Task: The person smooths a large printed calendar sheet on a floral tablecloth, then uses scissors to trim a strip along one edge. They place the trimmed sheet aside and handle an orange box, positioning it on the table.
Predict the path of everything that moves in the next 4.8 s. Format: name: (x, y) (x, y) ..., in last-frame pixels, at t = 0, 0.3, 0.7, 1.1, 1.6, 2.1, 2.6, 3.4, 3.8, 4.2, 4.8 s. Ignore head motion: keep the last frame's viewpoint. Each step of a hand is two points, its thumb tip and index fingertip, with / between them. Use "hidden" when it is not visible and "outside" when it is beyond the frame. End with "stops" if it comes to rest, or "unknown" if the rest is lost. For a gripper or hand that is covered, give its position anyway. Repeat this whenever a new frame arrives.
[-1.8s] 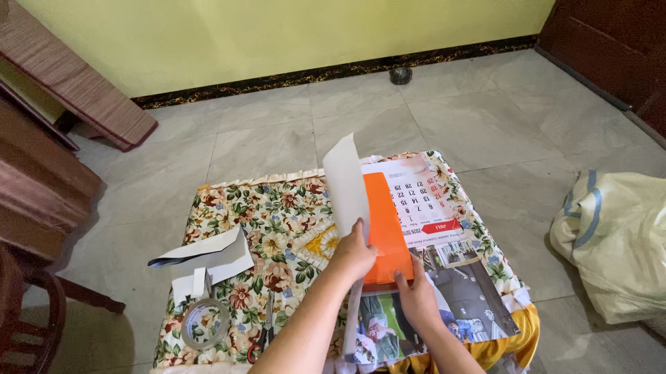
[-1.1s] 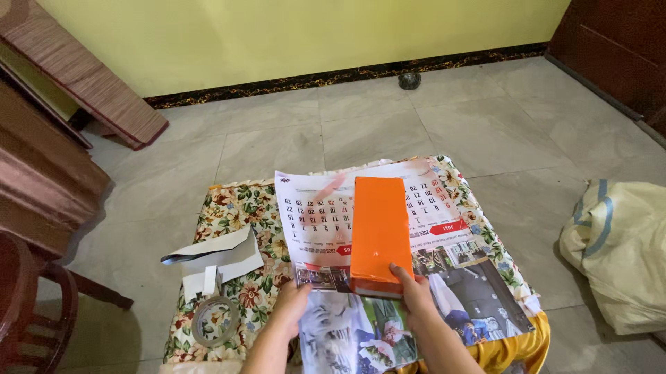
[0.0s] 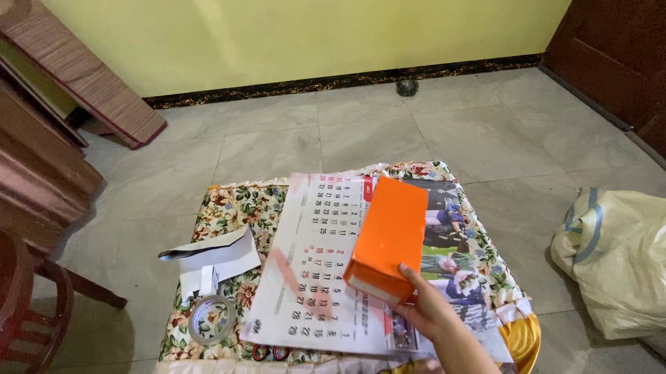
orange box: (388, 238) (375, 241) (372, 239) (371, 239) (379, 239) (394, 237) (393, 234) (387, 225) (371, 200) stops
large printed calendar sheet: (359, 268) (374, 266) (374, 267) (377, 267) (406, 264) (408, 262) (406, 258) (402, 256) (399, 252) (391, 242) (404, 252)
left hand: (371, 327)/(380, 330) (352, 328)/(357, 332) (275, 287)/(255, 276) (280, 285)/(273, 273) (364, 274)/(357, 233) (389, 286)/(369, 249) (385, 283)/(377, 253) (383, 272)/(375, 246) (395, 284)/(376, 242) (395, 286)/(384, 244) (396, 285)/(386, 244)
right hand: (406, 266)/(396, 267) (392, 276)/(387, 277) (390, 277)/(388, 278) (390, 277)/(389, 282) (389, 281)/(393, 272) (392, 283)/(396, 266) (399, 271)/(401, 266) (396, 255)/(396, 250) (351, 229)/(347, 202) (353, 198)/(367, 180) (456, 262)/(488, 252)

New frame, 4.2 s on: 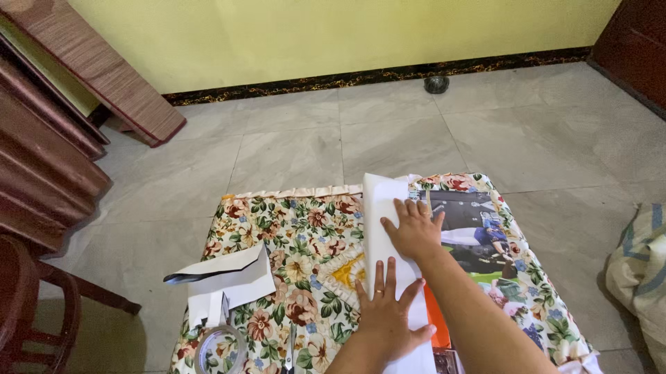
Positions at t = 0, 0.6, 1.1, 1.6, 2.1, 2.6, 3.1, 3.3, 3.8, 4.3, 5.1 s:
large printed calendar sheet: (427, 275) (439, 283) (409, 276) (408, 277) (405, 280) (402, 279) (405, 280) (406, 279) (404, 279) (406, 273) (406, 283)
left hand: (432, 333)/(419, 278) (434, 334)/(422, 279) (434, 336)/(421, 280) (422, 338)/(401, 277) (404, 302)/(389, 266) (396, 311)/(369, 257) (398, 291)/(372, 254) (394, 290)/(373, 251) (396, 280)/(377, 234) (398, 228)/(367, 203) (419, 337)/(396, 282)
right hand: (383, 220)/(399, 198) (498, 296)/(537, 286) (439, 279)/(438, 225) (405, 275)/(399, 238) (403, 288)/(395, 253) (407, 275)/(396, 255) (402, 269)/(416, 237) (401, 273)/(410, 240) (401, 275)/(399, 244) (403, 275)/(401, 246) (403, 275)/(406, 245)

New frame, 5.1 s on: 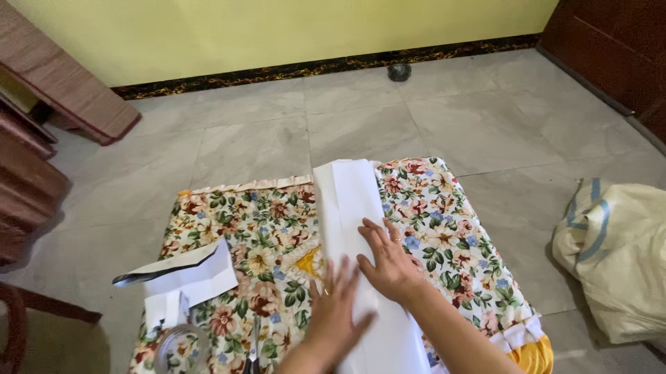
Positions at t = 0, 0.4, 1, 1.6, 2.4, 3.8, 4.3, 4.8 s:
large printed calendar sheet: (364, 264) (366, 271) (366, 270) (365, 265) (385, 264) (380, 262) (375, 263) (373, 262)
left hand: (377, 313)/(355, 264) (371, 356)/(370, 299) (365, 310)/(357, 289) (352, 271)/(325, 244) (373, 276)/(328, 234) (380, 291)/(368, 238) (386, 288)/(371, 245) (374, 270)/(346, 235)
right hand: (360, 256)/(363, 228) (361, 257)/(363, 230) (362, 257)/(364, 228) (349, 261)/(373, 218) (420, 237)/(411, 241) (416, 235)/(402, 225) (392, 233)/(393, 218) (372, 246)/(386, 212)

